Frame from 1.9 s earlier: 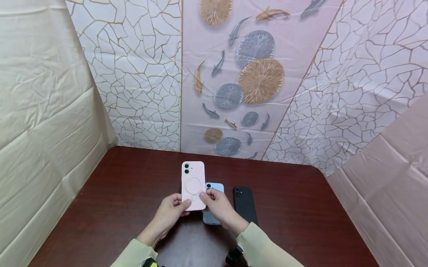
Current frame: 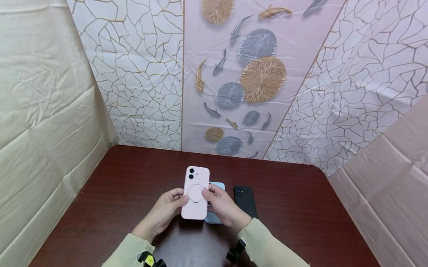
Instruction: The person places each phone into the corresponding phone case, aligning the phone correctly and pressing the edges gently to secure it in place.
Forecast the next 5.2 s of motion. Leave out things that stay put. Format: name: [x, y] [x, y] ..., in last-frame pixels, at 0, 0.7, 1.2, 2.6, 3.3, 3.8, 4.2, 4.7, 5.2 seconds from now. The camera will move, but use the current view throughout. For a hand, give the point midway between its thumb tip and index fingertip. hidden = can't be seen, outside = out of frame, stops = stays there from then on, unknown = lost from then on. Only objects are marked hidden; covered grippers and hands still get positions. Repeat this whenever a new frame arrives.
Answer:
phone with pink case: [196, 193] [192, 199] [195, 202] [199, 211] [194, 200] [186, 192] [181, 196] [179, 201] [179, 199]
left hand: [195, 194] [194, 194] [195, 197] [201, 207] [194, 195] [186, 189] [183, 192] [178, 196] [179, 197]
right hand: [205, 188] [203, 188] [205, 187] [206, 186] [203, 188] [195, 203] [195, 197] [193, 199] [191, 203]

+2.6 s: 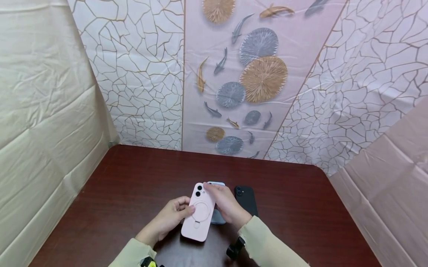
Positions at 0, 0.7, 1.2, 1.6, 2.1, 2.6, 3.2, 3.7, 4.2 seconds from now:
phone with pink case: [199, 211] [194, 200] [187, 192] [182, 195] [180, 201] stops
left hand: [202, 207] [194, 195] [187, 189] [184, 191] [178, 196] [180, 197] stops
right hand: [207, 186] [204, 188] [196, 203] [196, 197] [194, 199] [192, 203] [191, 210] stops

